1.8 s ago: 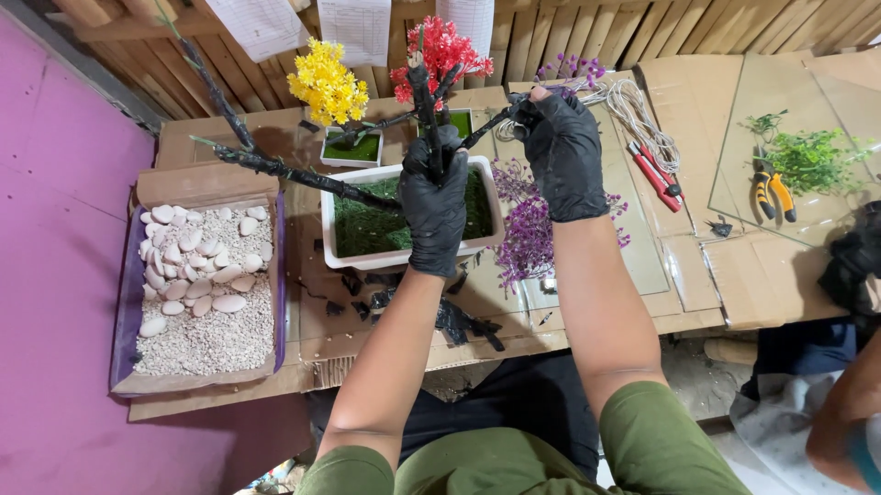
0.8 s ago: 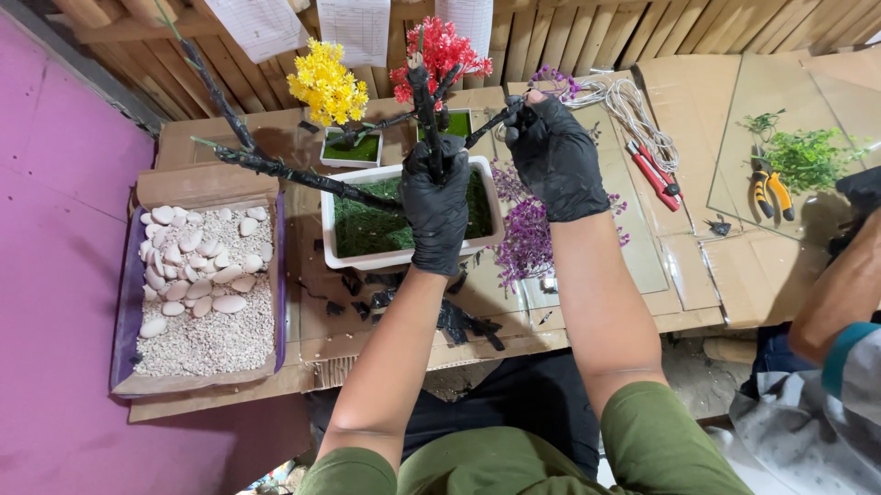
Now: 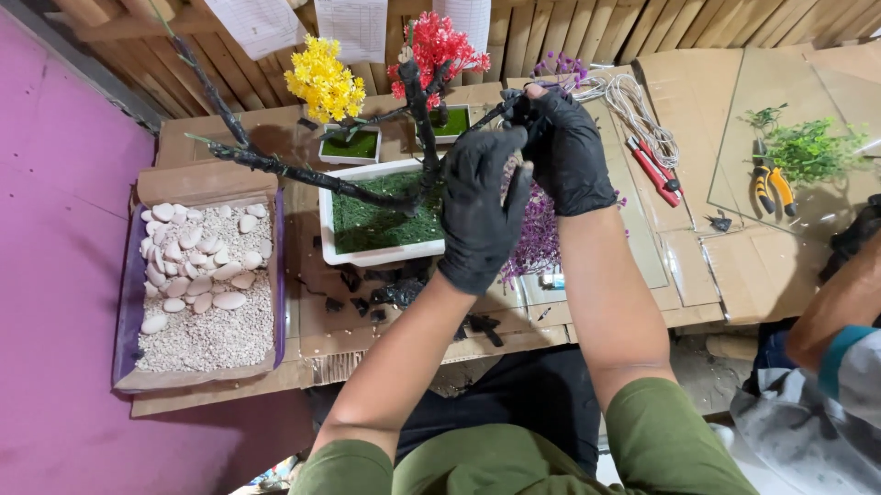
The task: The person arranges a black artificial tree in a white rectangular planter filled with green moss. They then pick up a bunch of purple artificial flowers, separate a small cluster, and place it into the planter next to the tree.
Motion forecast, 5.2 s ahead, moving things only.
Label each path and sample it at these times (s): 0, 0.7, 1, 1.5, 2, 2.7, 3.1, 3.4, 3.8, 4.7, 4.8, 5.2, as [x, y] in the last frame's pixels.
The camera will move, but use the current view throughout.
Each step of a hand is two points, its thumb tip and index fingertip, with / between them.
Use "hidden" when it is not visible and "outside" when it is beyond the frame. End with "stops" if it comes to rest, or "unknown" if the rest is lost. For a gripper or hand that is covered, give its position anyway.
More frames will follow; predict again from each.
purple flower sprig: [559, 69] [564, 67] [566, 73] [564, 84] [575, 77] [573, 63] [566, 41] [567, 37] [567, 50] [565, 37] [562, 32] [568, 39]
left hand: [520, 164]/[516, 135] [511, 101]/[514, 99] [510, 103]/[514, 101] [516, 97]/[513, 102] [512, 93]/[513, 100] [523, 96]/[521, 102] [517, 97]/[522, 106] stops

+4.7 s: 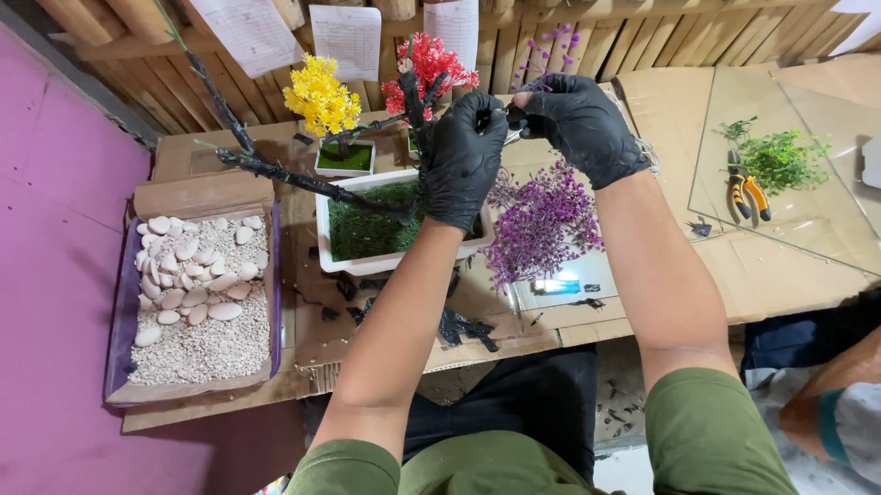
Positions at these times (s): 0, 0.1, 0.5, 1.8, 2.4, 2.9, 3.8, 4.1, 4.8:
purple flower sprig: [549, 52] [547, 47] [552, 54] [545, 79] [541, 93] [541, 93] hidden hidden hidden
left hand: [499, 109]/[501, 117] [498, 110]/[502, 119] [501, 109]/[505, 113] [496, 111]/[501, 115] [529, 172]/[527, 141] [411, 318]/[414, 312] [510, 282]/[504, 268] [500, 278]/[501, 261] [488, 274]/[480, 260]
right hand: [515, 96]/[513, 100] [514, 97]/[513, 101] [512, 97]/[513, 104] [545, 104]/[538, 98] [631, 208]/[623, 189] [595, 284]/[594, 269] [551, 267]/[555, 256] [591, 228]/[592, 221] [615, 226]/[620, 212]

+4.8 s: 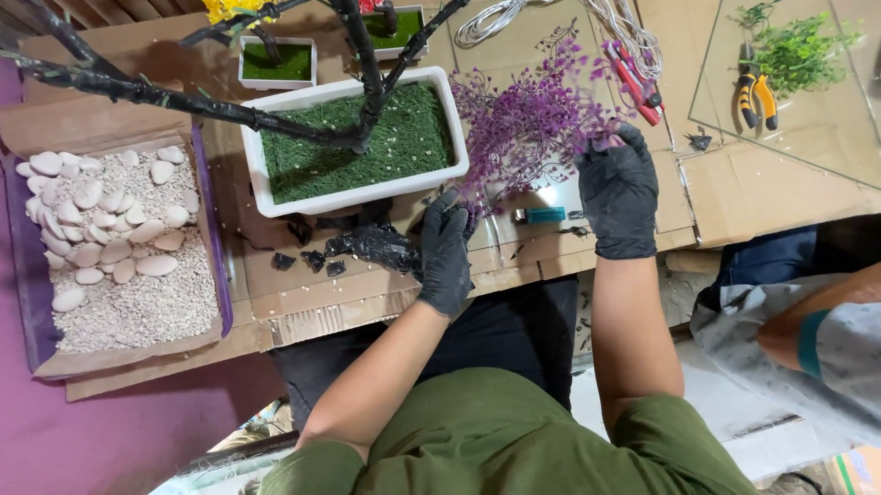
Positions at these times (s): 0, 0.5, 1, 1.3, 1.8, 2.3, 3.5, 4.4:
purple flower sprig: hidden hidden hidden hidden [628, 194] [550, 221] [594, 238] [598, 243]
left hand: [462, 208]/[453, 192] [461, 230]/[457, 217] [467, 232]/[470, 224] [516, 209]/[519, 205] [544, 176]/[549, 179] [559, 180]/[556, 179] [528, 179]/[520, 164] [528, 171]/[522, 159]
right hand: [613, 145]/[619, 127] [592, 162]/[594, 151] [590, 172]/[592, 159] [575, 178]/[576, 169] [590, 198]/[594, 209] [565, 209]/[562, 202] [597, 182]/[595, 165] [559, 203]/[559, 192]

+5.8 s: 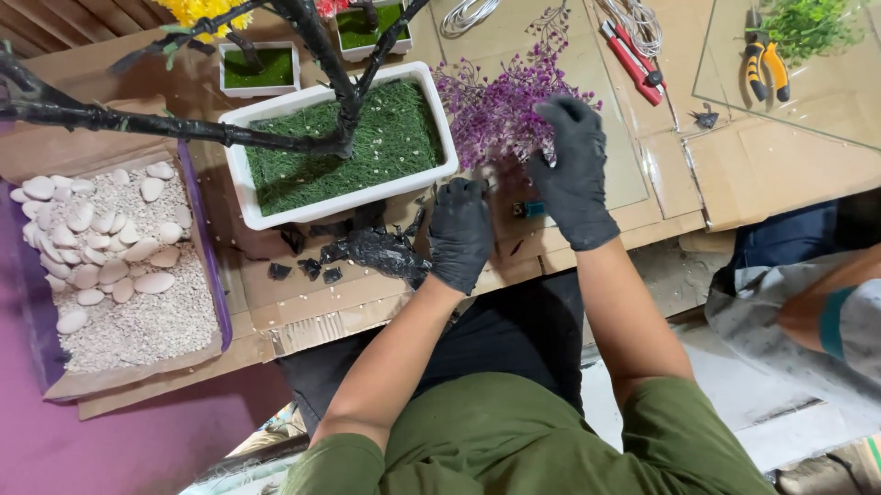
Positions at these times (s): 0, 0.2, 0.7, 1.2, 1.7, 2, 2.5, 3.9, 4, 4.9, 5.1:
bunch of purple artificial flowers: [509, 110] [529, 99] [546, 85] [552, 96] [554, 102] [562, 101] [539, 111] [531, 138] [531, 140] [530, 151] [530, 175]
small purple flower cluster: hidden hidden hidden hidden [450, 74] [360, 159] [366, 154] stops
left hand: [472, 200]/[480, 186] [482, 208]/[474, 180] [533, 160]/[489, 109] [498, 84]/[505, 81] [449, 58]/[455, 48] [454, 55]/[460, 47] [499, 73]/[506, 58] [520, 99]/[529, 69] [504, 87]/[511, 69] [513, 105]/[523, 89] [522, 108]/[529, 79]
right hand: [541, 151]/[533, 107] [495, 148]/[471, 111] [556, 89]/[552, 80] [579, 92]/[585, 92] [627, 67]/[622, 54] [632, 66]/[630, 54] [588, 92]/[589, 73] [592, 83]/[592, 67] [602, 80]/[603, 66] [597, 93]/[637, 42] [570, 110]/[580, 96]

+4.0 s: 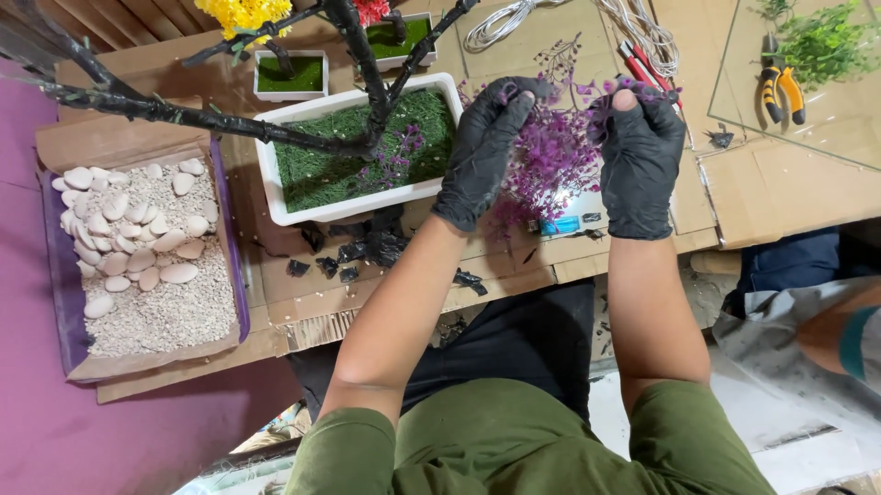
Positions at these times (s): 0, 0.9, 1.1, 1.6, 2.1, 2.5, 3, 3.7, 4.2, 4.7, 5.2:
bunch of purple artificial flowers: [553, 151] [553, 160] [552, 182] [534, 162] stops
purple flower sprig: hidden hidden [566, 132] [589, 93] [513, 177] [459, 161] [432, 154] [435, 154] [432, 156] [456, 166] [448, 193]
left hand: [528, 102]/[535, 86] [536, 119]/[546, 104] [545, 122]/[553, 95] [530, 168]/[536, 133] [520, 201]/[522, 183] [502, 214]/[501, 200] [470, 201]/[468, 199] [467, 208]/[467, 205] [466, 206]/[466, 205] [472, 224]/[471, 223] [468, 242]/[470, 238]
right hand: [622, 99]/[623, 86] [617, 110]/[657, 65] [590, 126]/[601, 113] [575, 168]/[566, 158] [532, 202]/[538, 196] [505, 214]/[511, 206] [565, 239]/[566, 201] [579, 154]/[569, 144] [561, 164]/[560, 144] [506, 211]/[506, 185] [467, 225]/[464, 213]

